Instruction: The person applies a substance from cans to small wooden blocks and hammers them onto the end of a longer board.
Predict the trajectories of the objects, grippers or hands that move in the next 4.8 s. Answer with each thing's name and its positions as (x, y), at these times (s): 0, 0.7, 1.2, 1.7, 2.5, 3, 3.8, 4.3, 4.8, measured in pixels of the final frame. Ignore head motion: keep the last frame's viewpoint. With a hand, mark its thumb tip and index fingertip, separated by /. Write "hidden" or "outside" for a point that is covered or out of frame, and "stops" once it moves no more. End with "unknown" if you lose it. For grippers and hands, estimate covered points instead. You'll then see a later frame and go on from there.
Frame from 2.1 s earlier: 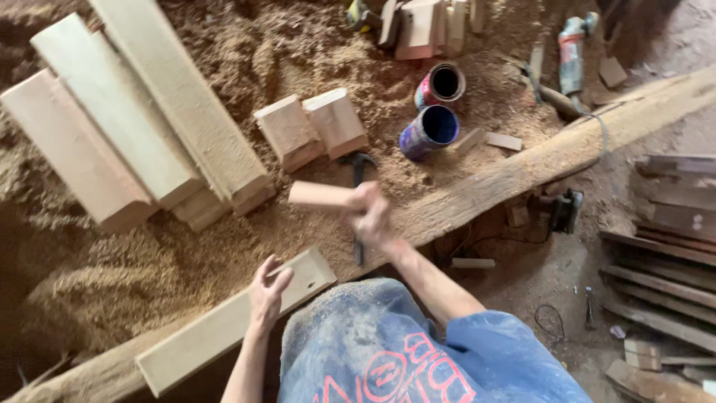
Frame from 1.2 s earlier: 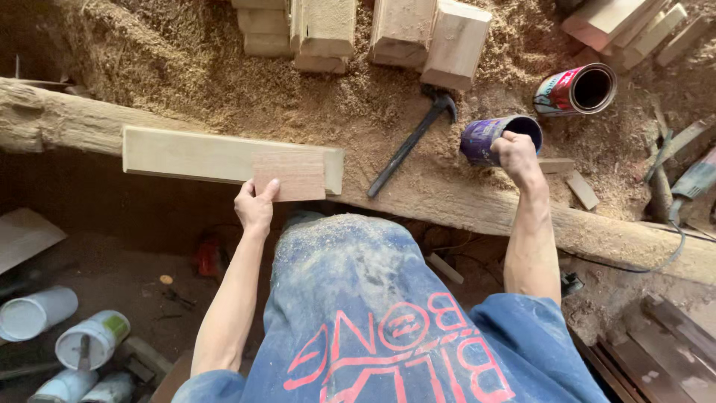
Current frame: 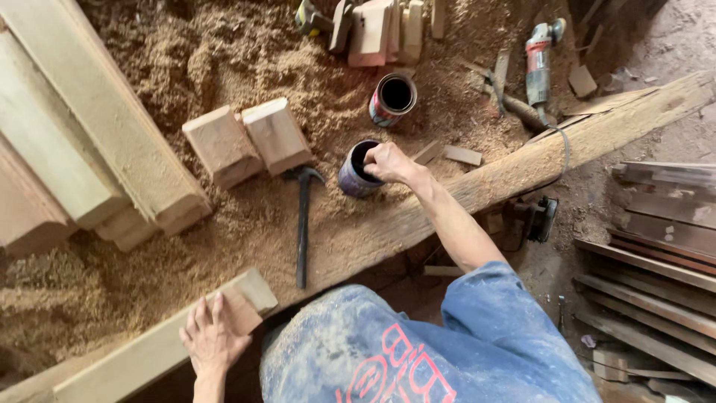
small reddish wooden block: (233, 317) (222, 332) (217, 334) (210, 317) (231, 310) (177, 340) (185, 348) (147, 347) (148, 347)
claw hammer: (303, 224) (303, 224) (303, 224) (303, 224) (303, 224) (303, 224) (270, 294) (265, 331) (249, 350)
purple can: (362, 169) (349, 178) stops
red can: (393, 100) (383, 113) (402, 130) (387, 110) (376, 112) stops
metal nail: hidden hidden hidden hidden hidden (257, 297) (189, 324) (194, 326) (197, 323)
left hand: (249, 341)/(218, 295) (231, 352)/(210, 305) (221, 360)/(205, 307) (220, 343)/(197, 293) (259, 324)/(219, 278) (260, 298)/(263, 291) (190, 327)/(192, 315) (196, 333)/(196, 323) (199, 329)/(200, 321)
right hand: (367, 166)/(365, 160) (369, 109)/(369, 103) (353, 112)/(355, 108) (389, 100)/(390, 99) (403, 104)/(402, 109) (258, 289)/(262, 283) (257, 312)/(270, 302) (248, 346)/(259, 337) (241, 365)/(247, 353)

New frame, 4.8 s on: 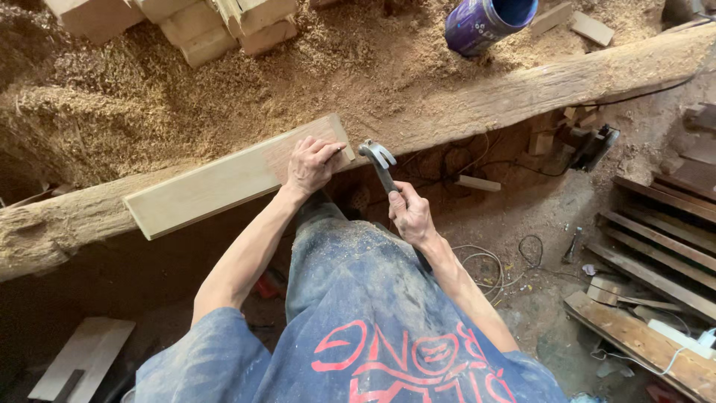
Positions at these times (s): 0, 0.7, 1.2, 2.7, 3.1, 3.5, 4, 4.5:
long pale wooden board: (238, 179) (238, 179) (238, 179) (238, 179) (238, 179) (238, 179) (237, 182) (264, 156)
small reddish wooden block: (299, 159) (299, 157) (299, 153) (302, 146) (301, 144) (305, 144) (306, 152) (308, 146)
claw hammer: (389, 185) (375, 184) (374, 186) (401, 190) (393, 187) (409, 146) (415, 131) (415, 131)
left hand: (339, 155)/(343, 146) (343, 157)/(343, 150) (342, 159)/(341, 151) (346, 157)/(344, 153) (347, 158)/(344, 153) (347, 156)/(343, 153) (287, 206)/(267, 143) (247, 187)/(250, 137)
right hand: (391, 194)/(389, 186) (376, 191)/(375, 182) (376, 198)/(378, 188) (394, 200)/(395, 190) (388, 195)/(388, 187) (402, 156)/(404, 156) (336, 148)/(361, 119) (288, 180)/(320, 126)

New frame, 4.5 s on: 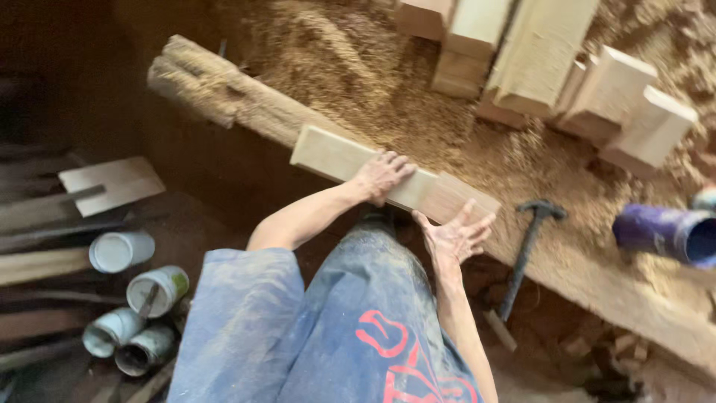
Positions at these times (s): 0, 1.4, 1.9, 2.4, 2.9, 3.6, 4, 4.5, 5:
long pale wooden board: (392, 180) (369, 208) (369, 199) (353, 201) (345, 197) (348, 190) (349, 189) (347, 188) (342, 187)
small reddish wooden block: (459, 206) (437, 220) (439, 218) (431, 223) (426, 225) (423, 220) (425, 222) (424, 220) (420, 218)
claw hammer: (524, 256) (524, 256) (522, 249) (475, 281) (431, 302) (458, 292) (444, 290) (463, 293) (469, 294)
left hand: (378, 195)/(413, 166) (431, 204)/(446, 207) (432, 205)/(451, 210) (427, 209)/(442, 210) (422, 209)/(438, 211) (421, 204)/(437, 207) stops
right hand: (417, 215)/(474, 199) (466, 262)/(488, 257) (522, 260)/(552, 257) (486, 290)/(492, 285) (462, 296)/(467, 287) (490, 284)/(491, 275) (478, 282)/(478, 271) (498, 287)/(498, 278) (496, 286)/(498, 280)

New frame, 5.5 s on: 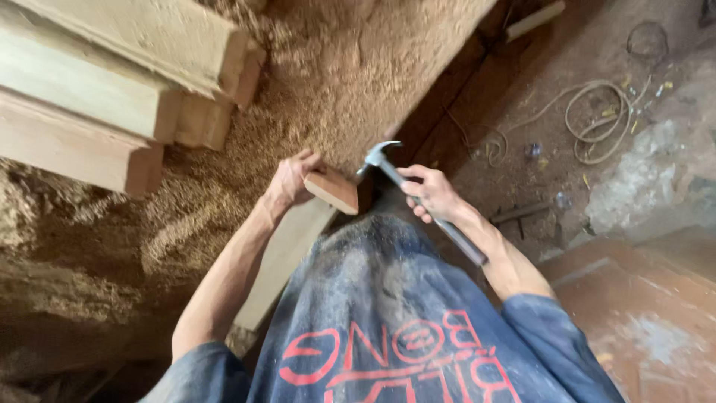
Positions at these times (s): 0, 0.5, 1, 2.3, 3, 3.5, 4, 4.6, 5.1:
long pale wooden board: (282, 251) (289, 251) (300, 249) (274, 256) (263, 263) (299, 231) (311, 205) stops
small reddish wooden block: (332, 189) (333, 185) (334, 187) (337, 195) (332, 194) (363, 156) (373, 126) stops
claw hammer: (423, 199) (445, 161) (430, 185) (403, 211) (404, 193) (450, 42) stops
left hand: (322, 186)/(322, 170) (326, 185)/(321, 172) (336, 192)/(322, 159) (343, 202)/(321, 167) (336, 204)/(317, 168) (363, 171)/(341, 139) (404, 158)/(374, 161) (400, 169)/(387, 171) (340, 182)/(330, 203)
right hand: (414, 173)/(409, 159) (436, 148)/(437, 135) (424, 168)/(425, 151) (402, 185)/(403, 169) (388, 183)/(387, 163) outside/(438, 0) outside outside outside

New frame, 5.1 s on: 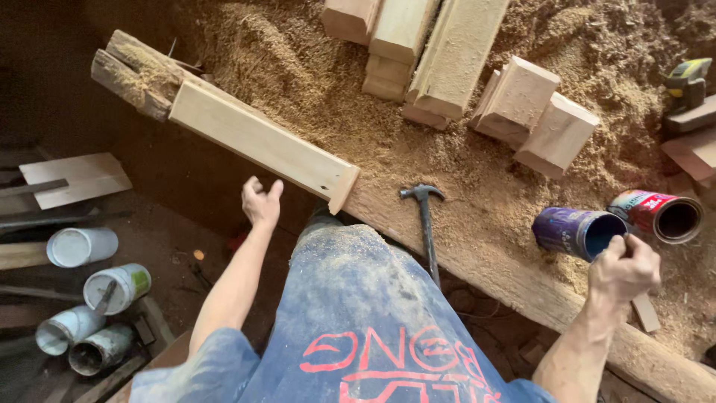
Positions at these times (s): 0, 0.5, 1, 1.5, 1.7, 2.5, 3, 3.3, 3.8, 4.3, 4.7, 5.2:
long pale wooden board: (262, 141) (254, 158) (261, 166) (280, 171) (291, 169) stops
small reddish wooden block: (343, 189) (350, 205) (353, 216) (351, 234) (349, 241) (367, 219) (363, 217) (358, 221) (353, 219) (343, 214) (348, 221) (355, 214)
purple can: (578, 233) (578, 233) (578, 233) (578, 233) (578, 233) (586, 239) (581, 246) (580, 246) (588, 247) outside outside outside
red can: (656, 215) (656, 215) (656, 215) (656, 215) (656, 215) (656, 215) (656, 215) (656, 215) (656, 215) (656, 215) (656, 215) (643, 244)
metal nail: hidden hidden hidden (379, 236) (402, 245) hidden hidden hidden hidden hidden hidden hidden
left hand: (280, 184)/(255, 178) (296, 141)/(242, 149) (286, 149)/(239, 155) (374, 228)/(385, 216) (393, 246)/(400, 239) (363, 223)/(349, 202) (358, 220)/(346, 201) (354, 222)/(340, 204) (347, 221)/(333, 204) (337, 217)/(330, 203) (343, 223)/(336, 208) (349, 219)/(336, 206)
right hand: (617, 247)/(622, 240) (484, 251)/(492, 251) (428, 247)/(441, 243) (386, 243)/(392, 237) (399, 247)/(406, 244) (577, 227)/(573, 227) (578, 238)/(573, 237) (586, 237)/(578, 234) (583, 255)/(584, 254) outside (693, 261)/outside (593, 248)/(599, 238)

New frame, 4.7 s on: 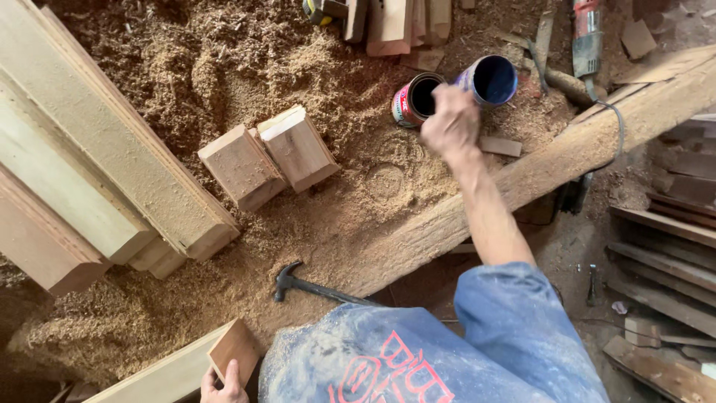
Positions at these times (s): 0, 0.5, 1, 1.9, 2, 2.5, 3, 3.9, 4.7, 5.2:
small reddish wooden block: (235, 351) (230, 345) (221, 347) (214, 345) (211, 345) (212, 344) (212, 352) (221, 343) stops
red can: (418, 101) (378, 170) (382, 164) (378, 164) (375, 164) (370, 166) (375, 172) (360, 190) (371, 191) (363, 195)
metal nail: hidden hidden hidden hidden hidden (379, 159) hidden hidden (368, 192) (354, 231)
left hand: (233, 357)/(219, 351) (229, 355)/(213, 355) (225, 351)/(205, 349) (218, 347)/(198, 344) (216, 348)/(196, 344) (217, 349)/(193, 345) (220, 354)/(199, 351) (357, 236)/(346, 200) (366, 222)/(359, 193) (348, 238)/(350, 227)
right hand: (443, 116)/(446, 95) (379, 185)/(377, 172) (380, 176)/(376, 175) (384, 170)/(379, 167) (386, 166)/(380, 164) (388, 158)/(386, 157) (383, 177)/(383, 178) (359, 195)/(355, 196) (376, 195)/(376, 189) (355, 235)/(360, 229)

